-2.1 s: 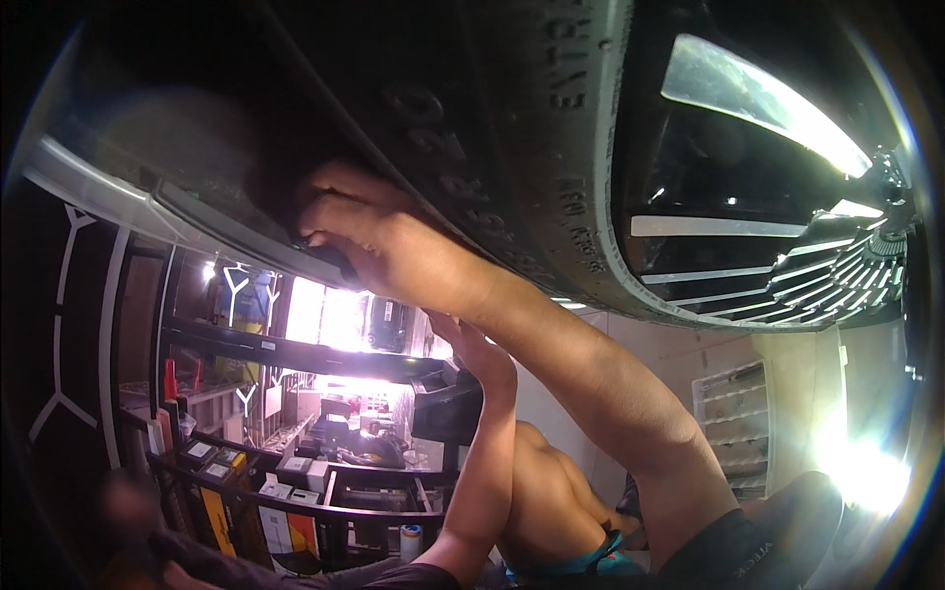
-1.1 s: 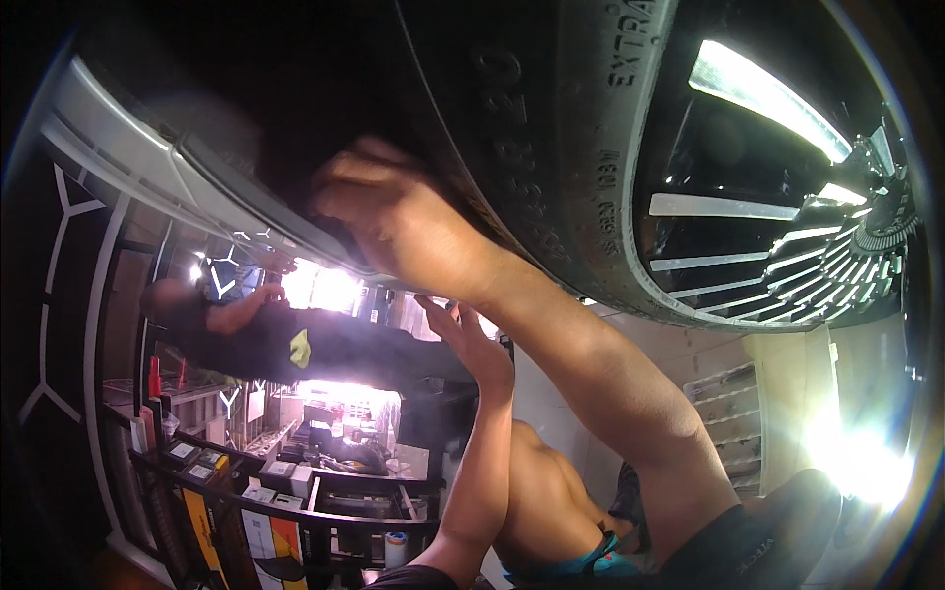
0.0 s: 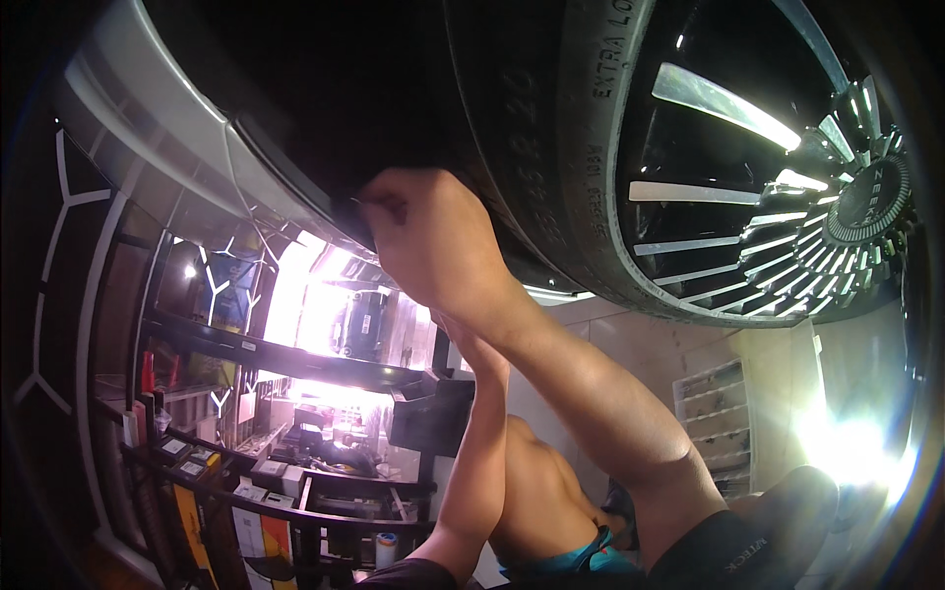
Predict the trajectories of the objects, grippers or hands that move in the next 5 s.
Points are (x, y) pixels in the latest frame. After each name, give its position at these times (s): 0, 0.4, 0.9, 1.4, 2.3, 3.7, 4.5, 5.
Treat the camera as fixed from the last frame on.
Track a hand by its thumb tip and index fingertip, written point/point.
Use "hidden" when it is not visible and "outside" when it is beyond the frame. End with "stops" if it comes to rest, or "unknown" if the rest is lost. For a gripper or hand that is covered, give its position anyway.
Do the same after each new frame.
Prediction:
right hand: (376, 210)/(370, 202) (371, 203)/(369, 192) (366, 188)/(356, 177) (365, 193)/(349, 192) (361, 204)/(337, 202) (357, 204)/(336, 200) (354, 211)/(355, 195) (365, 202)/(355, 195)

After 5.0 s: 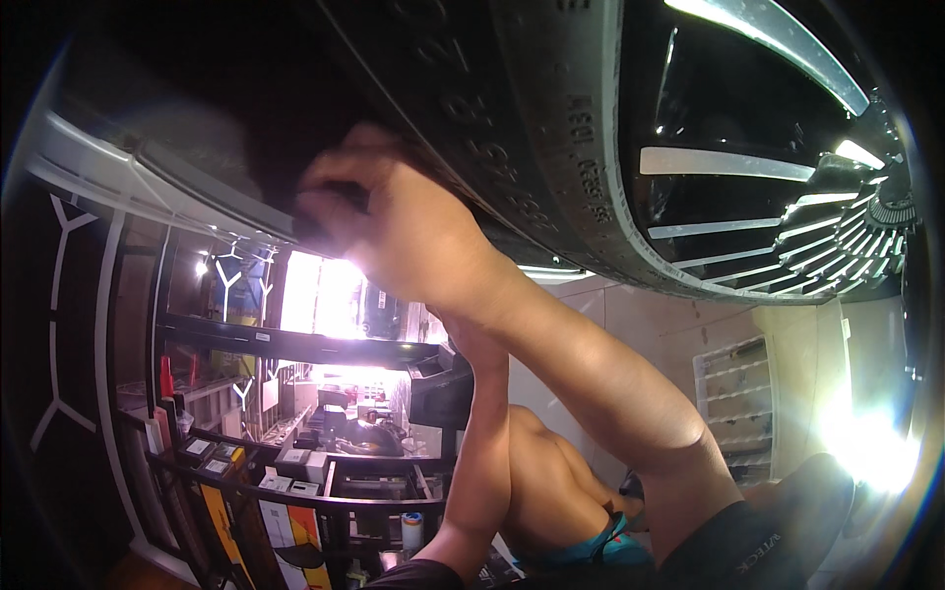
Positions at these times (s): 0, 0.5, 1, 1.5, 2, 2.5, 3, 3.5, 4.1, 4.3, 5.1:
silver L-shaped hex key: hidden hidden hidden hidden hidden hidden hidden (291, 279) (252, 361) (260, 347) (268, 144)
left hand: (475, 285)/(433, 258) (471, 289)/(426, 264) (460, 291)/(420, 273) (443, 287)/(417, 273) (473, 285)/(429, 262) (483, 279)/(465, 262) (431, 329)/(454, 307) (379, 292)/(396, 278) (238, 264)/(234, 255) (239, 265)/(238, 257) (122, 190)/(73, 178)
right hand: (323, 198)/(316, 190) (319, 185)/(306, 183) (304, 198)/(295, 199) (304, 203)/(292, 201) (315, 196)/(303, 194) (343, 197)/(348, 191) (362, 228)/(369, 218) (309, 295)/(308, 271) (276, 362)/(277, 365) (250, 379)/(264, 425) (301, 197)/(302, 200)

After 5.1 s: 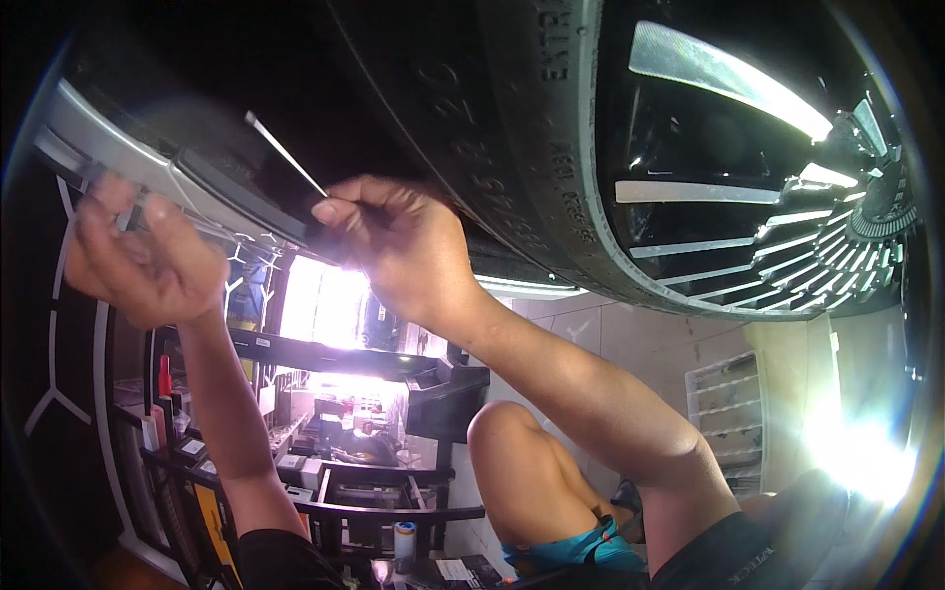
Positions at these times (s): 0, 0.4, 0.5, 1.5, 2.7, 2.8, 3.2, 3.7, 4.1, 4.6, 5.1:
silver L-shaped hex key: (289, 158) (301, 156) (284, 155) (265, 177) hidden hidden hidden hidden hidden hidden hidden
left hand: (151, 189)/(105, 172) (115, 158)/(70, 133) (112, 160)/(68, 136) (113, 163)/(84, 122) (341, 151)/(289, 156) (344, 153)/(294, 161) (308, 159)/(302, 164) (309, 158)/(305, 163) (304, 165)/(297, 159) (71, 249)/(127, 169) (233, 258)/(224, 214)
right hand: (318, 210)/(318, 212) (314, 187)/(325, 191) (303, 194)/(313, 201) (308, 208)/(324, 205) (330, 178)/(349, 203) (323, 180)/(344, 202) (321, 180)/(336, 179) (321, 191)/(337, 170) (331, 197)/(316, 178) (346, 198)/(329, 190) (311, 215)/(335, 225)

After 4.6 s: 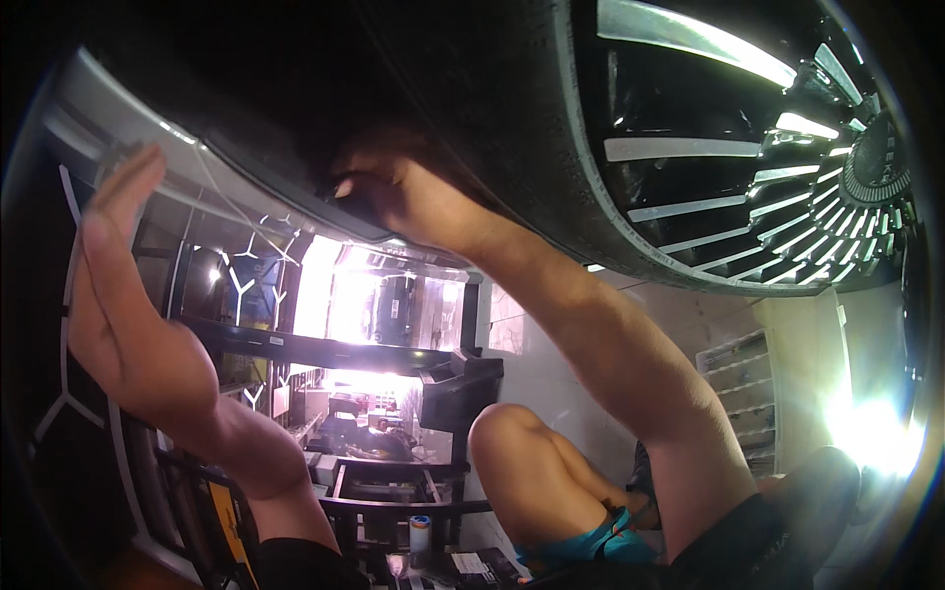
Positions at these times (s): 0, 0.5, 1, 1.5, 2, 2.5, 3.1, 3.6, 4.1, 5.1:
silver L-shaped hex key: hidden hidden hidden hidden hidden (392, 225) (358, 177) hidden hidden hidden
left hand: (99, 217)/(155, 149) (253, 235)/(245, 195) (310, 264)/(285, 230) (275, 255)/(249, 237) (311, 252)/(281, 242) (390, 271)/(374, 250) (358, 271)/(350, 247) (351, 304)/(341, 279) (345, 316)/(332, 291) (352, 323)/(330, 290)
right hand: (359, 183)/(342, 176) (327, 199)/(349, 209) (357, 208)/(357, 201) (371, 209)/(364, 195) (385, 202)/(380, 196) (386, 177)/(380, 173) (365, 181)/(362, 184) (359, 184)/(336, 181) (361, 182)/(328, 182) (352, 186)/(329, 181)

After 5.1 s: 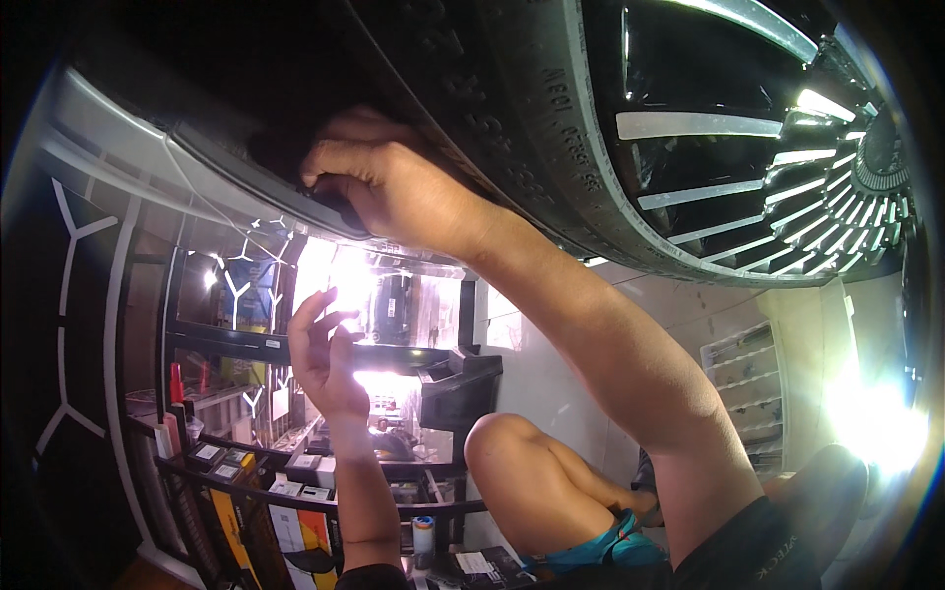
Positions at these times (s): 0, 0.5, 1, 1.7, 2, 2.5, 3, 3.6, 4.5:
left hand: (343, 326)/(320, 292) (359, 322)/(335, 288) (367, 307)/(343, 270) (355, 280)/(319, 242) (343, 256)/(294, 237) (308, 231)/(253, 218) (310, 245)/(265, 234) (347, 251)/(280, 229) (350, 225)/(296, 228)
right hand: (338, 180)/(313, 176) (341, 169)/(311, 172) (343, 172)/(309, 175) (341, 184)/(333, 182) (334, 194)/(337, 183) (345, 197)/(351, 199) (390, 212)/(388, 210) (349, 219)/(324, 215) (347, 218)/(331, 210)

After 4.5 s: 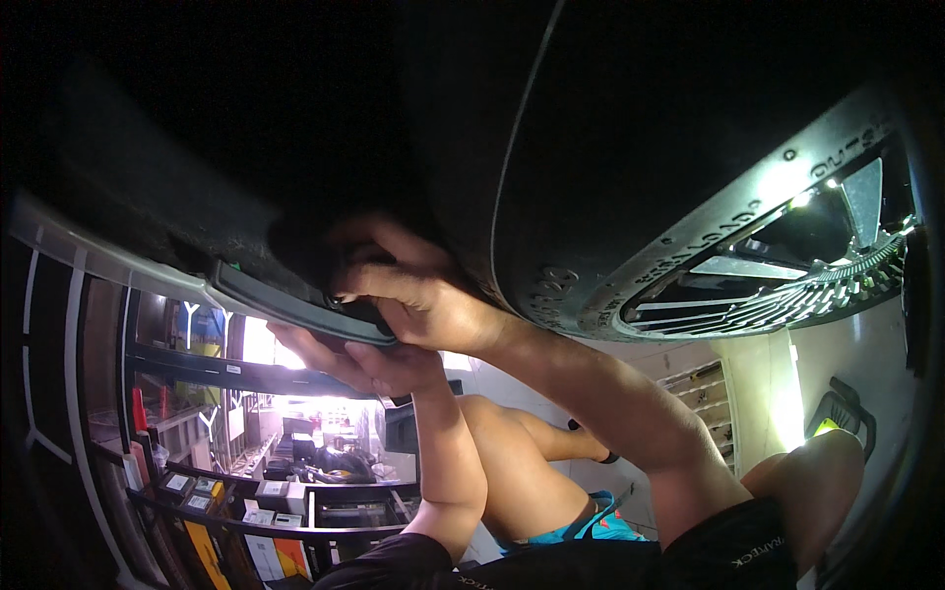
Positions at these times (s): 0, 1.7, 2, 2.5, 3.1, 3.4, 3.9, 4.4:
left hand: (360, 307)/(318, 323) (346, 291)/(315, 295) (348, 329)/(301, 313) (354, 332)/(302, 313) (343, 345)/(293, 321) (346, 326)/(299, 314) (351, 336)/(295, 320) (346, 315)/(306, 307)

